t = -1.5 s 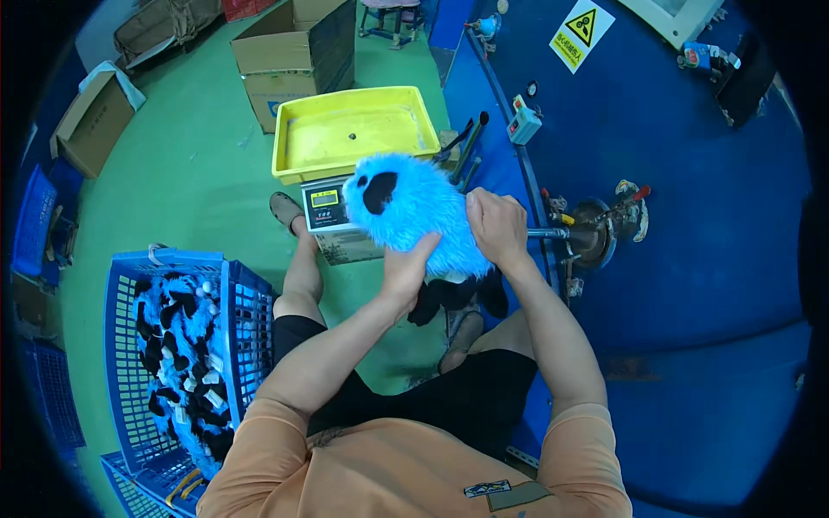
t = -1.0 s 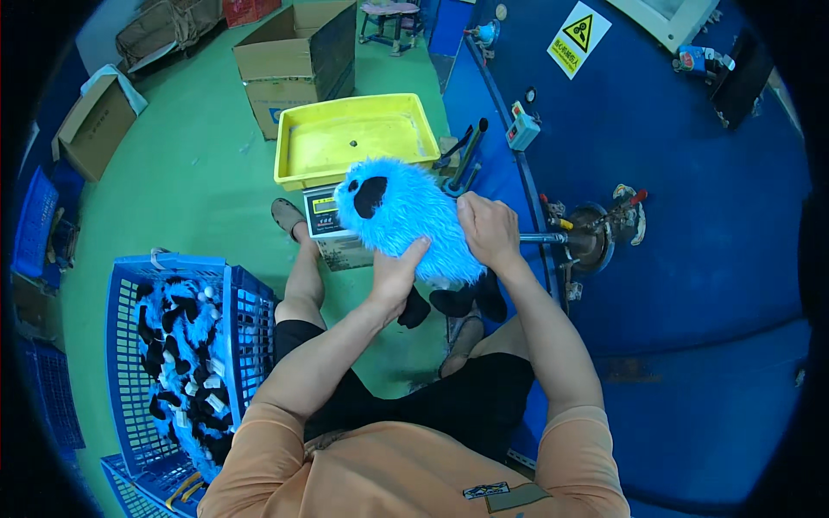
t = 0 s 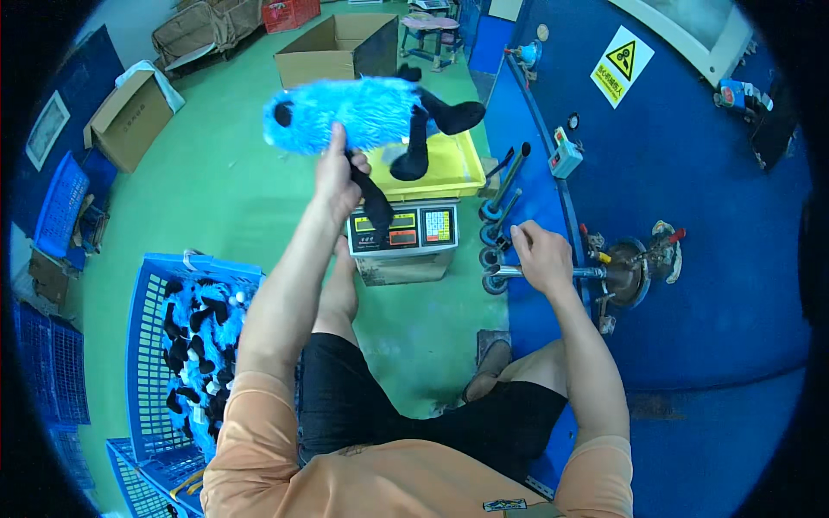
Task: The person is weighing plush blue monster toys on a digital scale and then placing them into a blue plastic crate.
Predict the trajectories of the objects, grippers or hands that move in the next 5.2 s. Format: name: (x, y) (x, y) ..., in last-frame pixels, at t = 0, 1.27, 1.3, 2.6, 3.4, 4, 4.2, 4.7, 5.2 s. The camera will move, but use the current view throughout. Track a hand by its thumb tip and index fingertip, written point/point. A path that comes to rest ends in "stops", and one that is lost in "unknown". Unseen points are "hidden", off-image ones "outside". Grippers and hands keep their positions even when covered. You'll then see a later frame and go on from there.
blue plush monster toy: (352, 117) (386, 164) (386, 164) (366, 276) (487, 259) (517, 260) (482, 263) (421, 254) (115, 458)
left hand: (349, 127)/(359, 135) (378, 196)/(371, 215) (384, 199)/(375, 218) (342, 287)/(366, 283) (487, 273)/(495, 285) (547, 284)/(542, 297) (516, 286)/(513, 299) (437, 278)/(438, 303) (122, 471)/(123, 456)
right hand: (516, 230)/(525, 241) (514, 230)/(521, 241) (515, 230)/(522, 241) (439, 286)/(435, 275) (594, 271)/(600, 257) (580, 230)/(582, 235) (548, 228)/(552, 234) (511, 228)/(507, 212) (520, 215)/(521, 216)

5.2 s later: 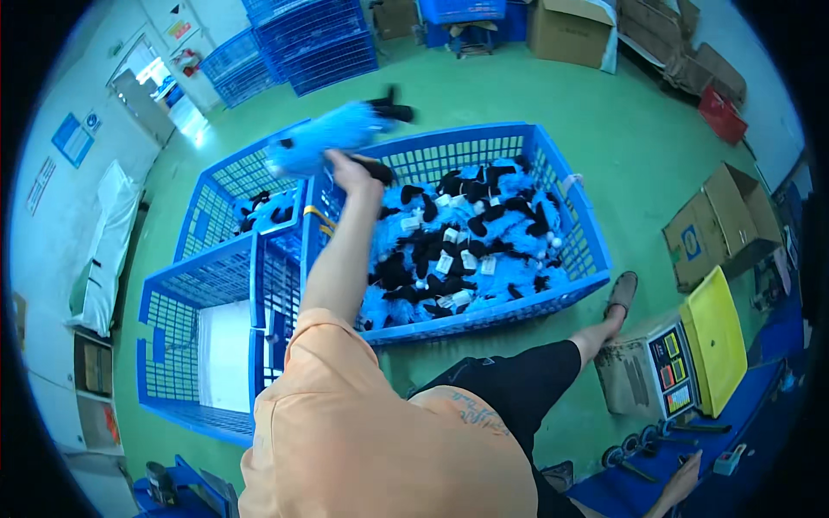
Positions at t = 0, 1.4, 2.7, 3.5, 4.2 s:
blue plush monster toy: hidden (605, 192) (656, 395) (648, 388) (664, 432)
left hand: (327, 149)/(348, 150) (585, 180)/(588, 177) (656, 367)/(666, 378) (625, 349)/(630, 356) (666, 400)/(665, 402)
right hand: (696, 454)/(691, 455) (691, 431)/(687, 432) (655, 432)/(657, 432) (669, 443)/(673, 442) (666, 487)/(669, 484)

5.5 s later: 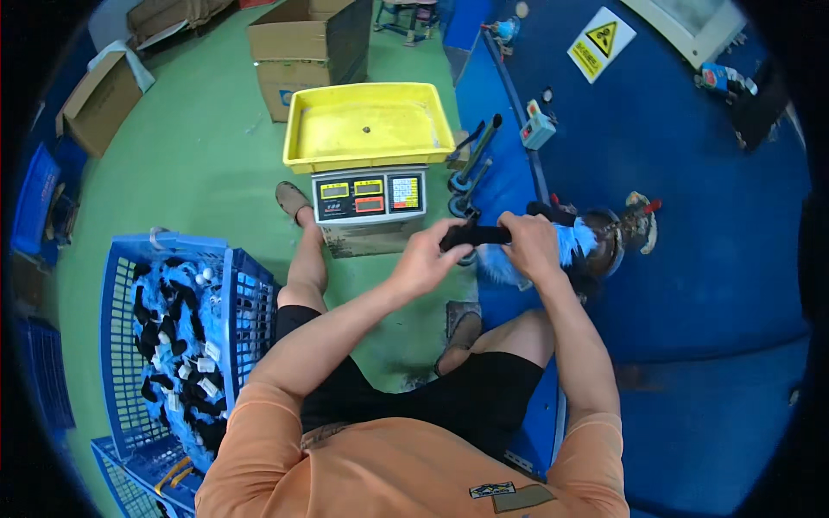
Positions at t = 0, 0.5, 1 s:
blue plush monster toy: (534, 249) (504, 241) (538, 246)
left hand: (462, 250)/(466, 231) (440, 240)/(441, 230) (465, 249)/(468, 242)
right hand: (516, 245)/(515, 230) (477, 234)/(479, 222) (514, 241)/(510, 226)

